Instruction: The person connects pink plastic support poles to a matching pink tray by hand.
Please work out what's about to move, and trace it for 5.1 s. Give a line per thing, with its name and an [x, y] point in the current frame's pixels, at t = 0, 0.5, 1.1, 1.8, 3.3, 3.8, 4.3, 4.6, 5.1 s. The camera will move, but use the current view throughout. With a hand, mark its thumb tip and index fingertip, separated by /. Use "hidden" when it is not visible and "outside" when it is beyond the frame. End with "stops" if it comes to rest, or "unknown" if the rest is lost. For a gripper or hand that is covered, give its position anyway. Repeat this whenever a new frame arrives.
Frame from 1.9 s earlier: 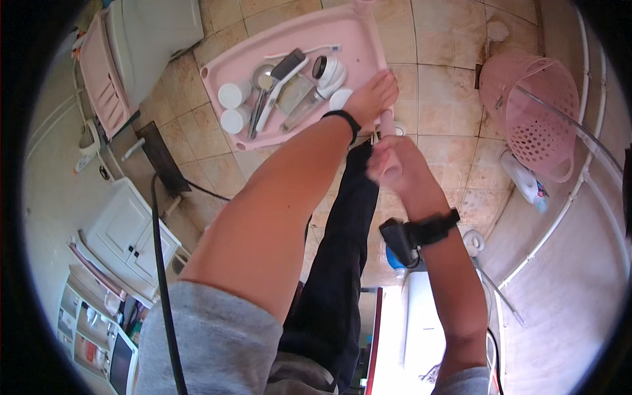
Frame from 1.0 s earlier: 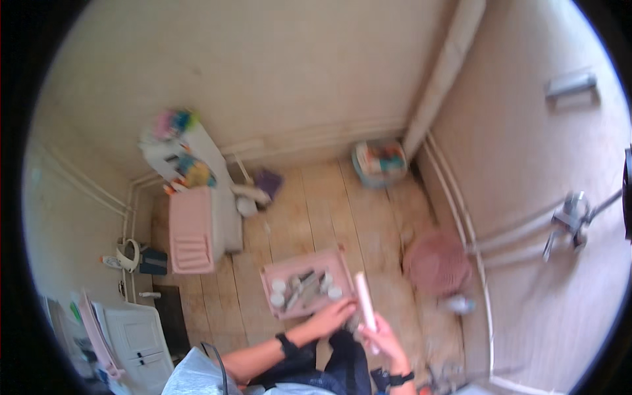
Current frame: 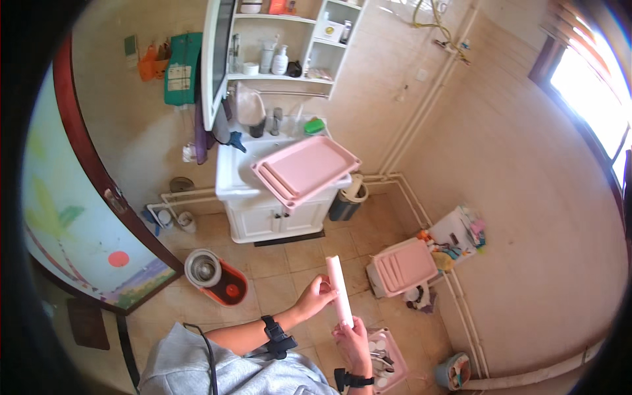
pink plastic pole: [340, 292] [292, 196] [284, 181] [285, 178] hidden hidden hidden hidden hidden
left hand: [338, 289]/[333, 281] [289, 191]/[285, 189] [280, 171]/[275, 164] [285, 176]/[287, 173] [470, 297]/[469, 299] [403, 364]/[409, 361] [408, 376]/[409, 375] [404, 372]/[406, 372] [401, 371]/[407, 368]
right hand: [344, 319]/[344, 316] [305, 220]/[314, 214] [293, 190]/[297, 189] [305, 190]/[307, 180] outside [412, 381]/[411, 383] [422, 367]/[422, 370] stops

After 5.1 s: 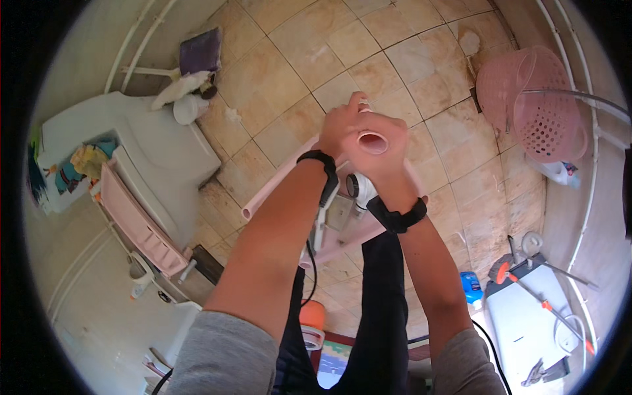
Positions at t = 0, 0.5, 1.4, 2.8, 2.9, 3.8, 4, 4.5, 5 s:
pink plastic pole: [370, 139] [363, 137] [392, 132] [382, 127] [378, 130] [392, 143] [398, 144] [398, 145] [392, 141]
pink plastic tray cart: [334, 197] [327, 199] [330, 198] [355, 195] [353, 197] [334, 197] [339, 198] [345, 198] [344, 196]
left hand: [367, 118]/[359, 94] [368, 126]/[363, 100] [369, 111]/[376, 121] [367, 106]/[362, 111] [365, 106]/[360, 111] [368, 106]/[364, 110] [374, 109]/[372, 112] [370, 114]/[362, 118] [364, 117]/[363, 120]
right hand: [343, 126]/[349, 128] [344, 141]/[350, 131] [355, 119]/[361, 110] [359, 116]/[367, 99] [359, 116]/[368, 98] [339, 124]/[354, 114] [342, 125]/[351, 113] [350, 123]/[353, 114] [348, 125]/[350, 114]

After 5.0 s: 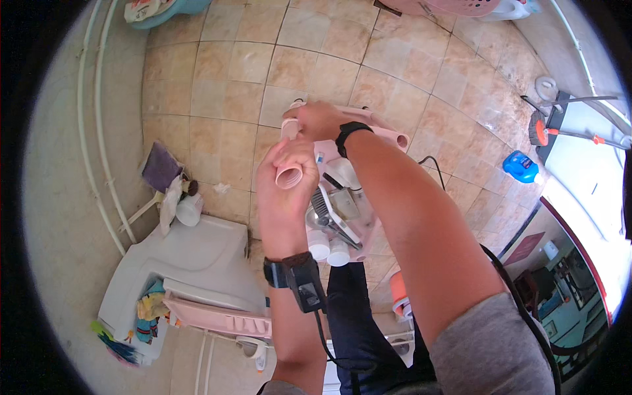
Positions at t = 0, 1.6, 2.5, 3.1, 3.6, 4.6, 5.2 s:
pink plastic pole: [289, 161] [299, 167] [276, 169] outside outside outside outside
pink plastic tray cart: [339, 191] [307, 201] [320, 204] [329, 208] stops
left hand: [282, 136]/[282, 141] [294, 148]/[293, 158] [232, 150]/[267, 143] outside outside outside outside
right hand: [295, 135]/[291, 124] [306, 134]/[291, 121] [302, 137]/[289, 120] [410, 150]/[402, 142] [571, 275]/[563, 273] outside outside

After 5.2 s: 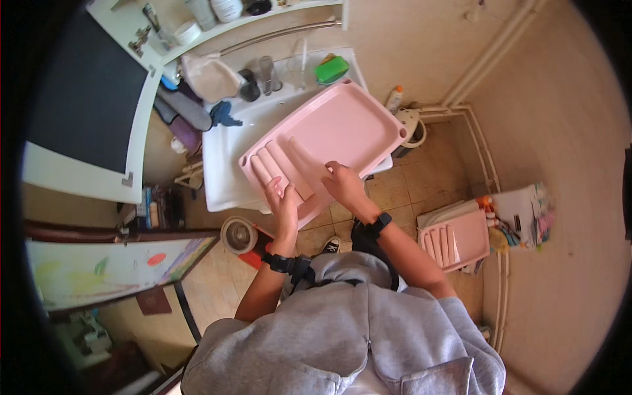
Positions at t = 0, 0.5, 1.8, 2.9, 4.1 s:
pink plastic pole: [289, 171] [285, 162] [489, 192] [465, 241] [462, 240]
pink plastic pole: [311, 163] [293, 154] [495, 201] [474, 245] [474, 227]
bunch of pink plastic poles: [272, 178] [277, 175] [484, 198] [459, 239] [453, 242]
left hand: [290, 180]/[279, 173] [278, 178]/[270, 181] [478, 199]/[475, 186] [461, 236]/[459, 237] [453, 231]/[459, 233]
right hand: [324, 173]/[329, 161] [297, 180]/[309, 161] [472, 228]/[486, 212] [463, 255]/[468, 251] [466, 244]/[470, 241]

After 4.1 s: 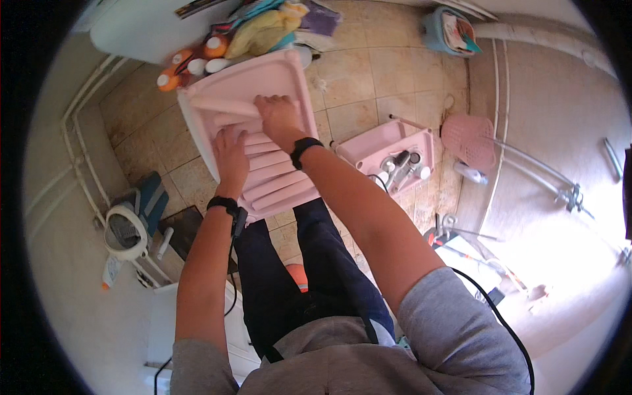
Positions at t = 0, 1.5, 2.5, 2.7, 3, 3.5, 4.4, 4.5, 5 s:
pink plastic pole: [232, 107] [246, 116] stops
pair of white jars: [382, 186] [382, 186] [382, 186] [382, 186] [374, 179] [371, 178] [399, 201] [404, 221] [363, 322]
white scrub brush with dark bristles: [395, 170] [395, 170] [395, 170] [395, 170] [397, 164] [392, 164] [415, 189] [419, 203] [414, 236]
small metal strainer: hidden [390, 170] [390, 170] [390, 170] [389, 169] [383, 167] [413, 197] [419, 211] [417, 234]
left hand: [244, 147]/[248, 129] [289, 262]/[291, 254] [370, 241]/[360, 240] [379, 217]/[371, 201] [387, 186]/[369, 171] [383, 178]/[367, 171] [402, 206]/[395, 192] [411, 225]/[404, 211] [374, 323]/[347, 333]
right hand: [269, 114]/[263, 104] [401, 252]/[398, 246] [413, 245]/[411, 249] [401, 217]/[399, 219] [389, 184]/[391, 180] [381, 177]/[376, 177] [408, 205]/[403, 207] [416, 218]/[413, 220] [420, 241]/[419, 238]

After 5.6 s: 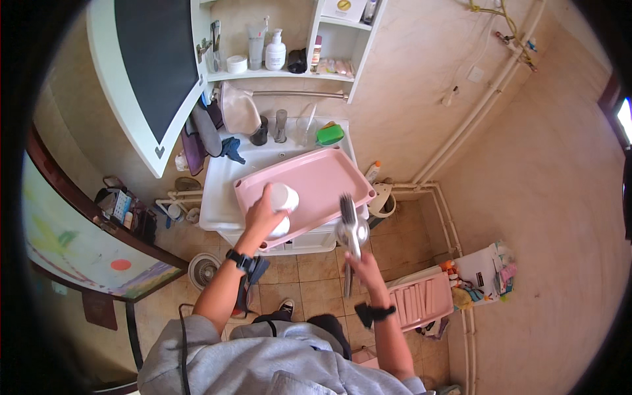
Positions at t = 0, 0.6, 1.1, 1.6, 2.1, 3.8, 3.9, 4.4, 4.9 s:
pair of white jars: [281, 207] [267, 204] [273, 210] [274, 213] [275, 210] hidden hidden hidden hidden
white scrub brush with dark bristles: [351, 225] [282, 180] [279, 190] [285, 197] [289, 202] hidden hidden hidden hidden
small metal strainer: [351, 238] [291, 187] [293, 192] [292, 192] [293, 189] hidden hidden hidden hidden
left hand: [291, 209]/[272, 181] [274, 201]/[251, 189] [279, 203]/[253, 199] [276, 204]/[262, 192] [275, 200]/[265, 189] [343, 383]/[344, 387] [337, 380]/[337, 379] outside/[349, 392] [350, 390]/[365, 389]
right hand: [348, 252]/[348, 258] [295, 197]/[301, 201] [293, 205]/[304, 203] [298, 216]/[313, 214] [303, 213]/[314, 216] outside outside outside outside

